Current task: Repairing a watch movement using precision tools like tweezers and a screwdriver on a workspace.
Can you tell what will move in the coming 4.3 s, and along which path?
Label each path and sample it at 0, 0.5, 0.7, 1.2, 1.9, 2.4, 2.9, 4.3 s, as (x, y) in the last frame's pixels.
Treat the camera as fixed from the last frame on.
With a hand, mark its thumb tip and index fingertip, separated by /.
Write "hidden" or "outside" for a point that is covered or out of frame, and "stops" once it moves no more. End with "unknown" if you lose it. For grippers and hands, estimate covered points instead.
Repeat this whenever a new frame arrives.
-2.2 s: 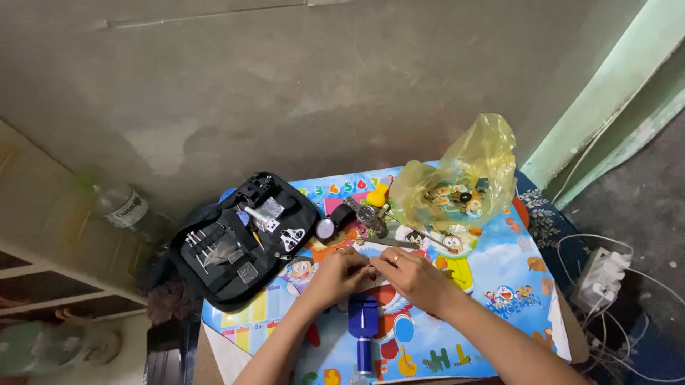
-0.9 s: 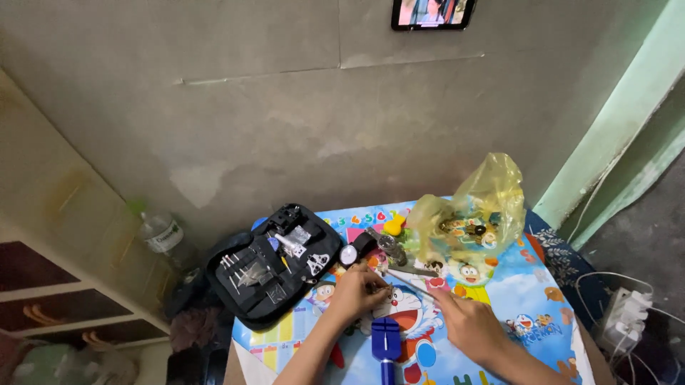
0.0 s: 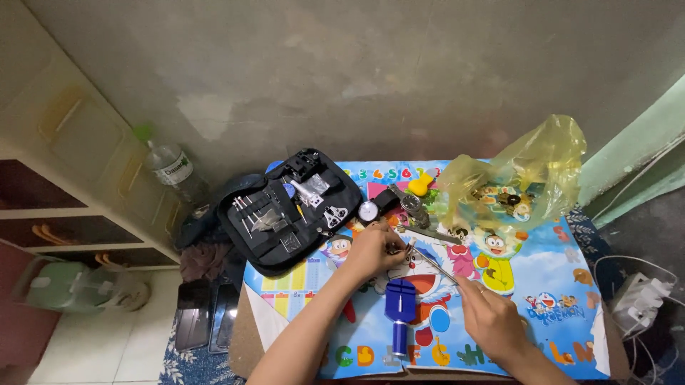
gold metal-link watch: (402, 255) (403, 254) (404, 253) (395, 239) (399, 247) (411, 250) (421, 255) (417, 252)
small metal watchmaker's hammer: (433, 264) (437, 262) (437, 265) (454, 243) (455, 215) (475, 233) (482, 238) (472, 235)
left hand: (405, 254)/(404, 249) (406, 254)/(405, 250) (406, 252)/(404, 250) (398, 236)/(397, 244) (410, 253)/(402, 249) (408, 255)/(411, 249) (407, 257)/(411, 250) (411, 252)/(415, 247)
right hand: (462, 294)/(457, 275) (463, 293)/(458, 273) (462, 295)/(458, 274) (479, 278)/(477, 257) (458, 250)/(456, 251) (437, 233)/(430, 237) (443, 243)/(439, 240) (440, 234)/(434, 240)

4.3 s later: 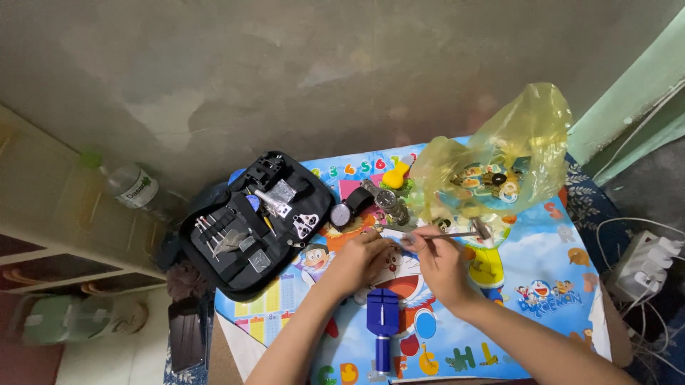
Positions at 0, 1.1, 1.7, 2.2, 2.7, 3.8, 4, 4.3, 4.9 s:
gold metal-link watch: (394, 255) (388, 256) (392, 262) (393, 270) (392, 280) (388, 272) (389, 274) (390, 271) (390, 277)
small metal watchmaker's hammer: (447, 234) hidden hidden hidden (432, 245) stops
left hand: (389, 253)/(393, 247) (388, 258)/(404, 245) (399, 264)/(395, 258) (400, 272)/(393, 275) (395, 285)/(390, 286) (395, 274)/(385, 276) (397, 273)/(391, 272) (395, 272)/(390, 271) (390, 275)/(382, 277)
right hand: (414, 235)/(409, 241) (400, 262)/(394, 233) (402, 267)/(391, 253) (397, 274)/(389, 260) (397, 291)/(385, 281) (398, 279)/(400, 278) (400, 274)/(398, 275) (399, 272)/(394, 269) (398, 287)/(384, 277)

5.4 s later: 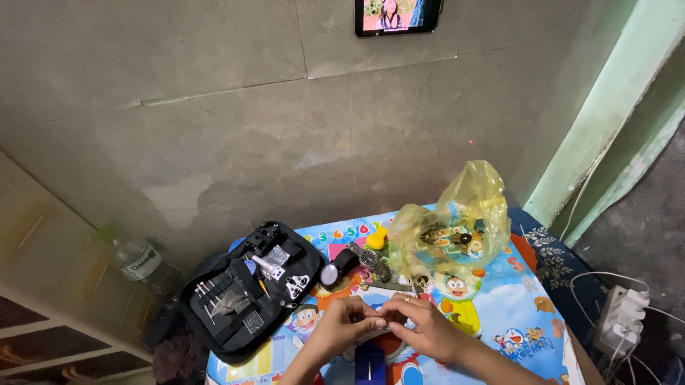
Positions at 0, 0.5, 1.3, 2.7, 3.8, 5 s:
left hand: (385, 321)/(380, 322) (379, 309)/(376, 324) (379, 306)/(382, 320) (378, 313)/(377, 334) (382, 305)/(384, 316) (386, 312)/(390, 324)
right hand: (388, 325)/(378, 315) (388, 327)/(379, 308) (389, 322)/(382, 306) (387, 324)/(388, 321) (391, 314)/(385, 306) (393, 319)/(393, 305)

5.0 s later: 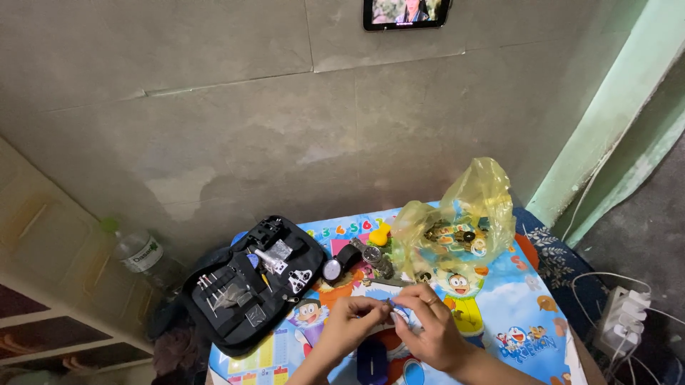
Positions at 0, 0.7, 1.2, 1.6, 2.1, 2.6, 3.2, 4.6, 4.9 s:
gold metal-link watch: (386, 312) (385, 320) (382, 324) (380, 332) (383, 329) (385, 320) (382, 315) (394, 304) (394, 304)
left hand: (388, 307)/(392, 319) (385, 313)/(387, 327) (384, 319)/(384, 331) (377, 329)/(381, 336) (383, 327)/(386, 335) (388, 318)/(387, 323) (388, 313)/(387, 317) (393, 306)/(394, 308) (393, 307)/(393, 309)
right hand: (396, 314)/(395, 300) (387, 324)/(382, 307) (387, 327)/(381, 313) (390, 333)/(380, 320) (390, 334)/(378, 320) (388, 327)/(381, 312) (393, 318)/(379, 301) (397, 309)/(394, 311) (398, 310)/(399, 314)

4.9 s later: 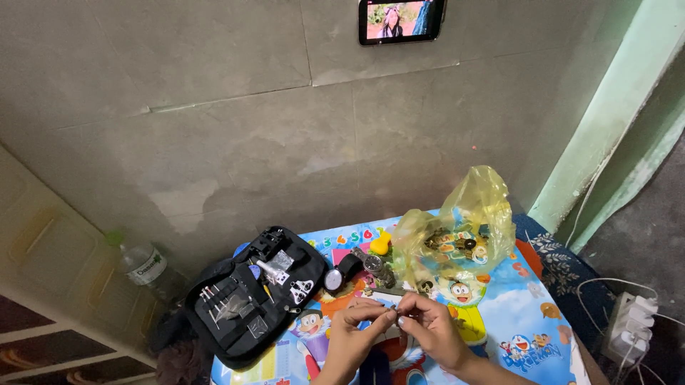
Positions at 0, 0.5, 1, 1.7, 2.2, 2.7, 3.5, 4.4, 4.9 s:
gold metal-link watch: (395, 311) (392, 311) (390, 314) (390, 326) (386, 324) (387, 325) (387, 333) (383, 320) (380, 318)
left hand: (394, 314)/(394, 316) (390, 311)/(390, 312) (391, 313)/(391, 318) (392, 323)/(393, 326) (388, 321)/(389, 325) (390, 323)/(392, 326) (390, 329)/(389, 332) (394, 330)/(382, 307) (387, 319)/(386, 323)
right hand: (398, 317)/(399, 321) (395, 316)/(392, 314) (396, 319)/(387, 293) (396, 321)/(382, 314) (394, 323)/(382, 311) (394, 325)/(384, 316) (392, 334)/(383, 324) (398, 319)/(394, 313) (394, 317)/(386, 308)

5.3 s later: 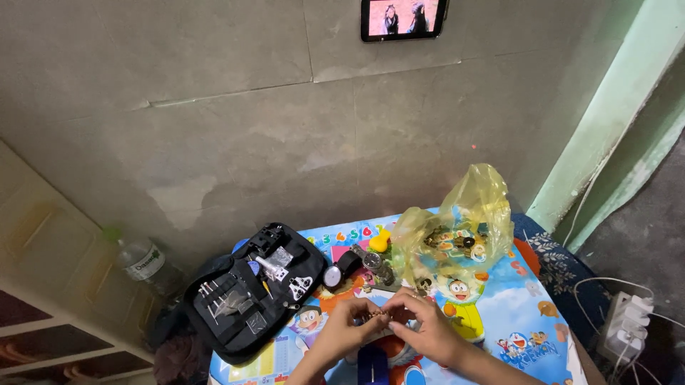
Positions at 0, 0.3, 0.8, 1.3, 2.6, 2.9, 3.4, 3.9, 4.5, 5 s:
gold metal-link watch: (377, 317) (375, 317) (381, 321) (378, 322) (379, 324) (378, 318) (382, 321) (383, 325) (386, 317) (394, 323)

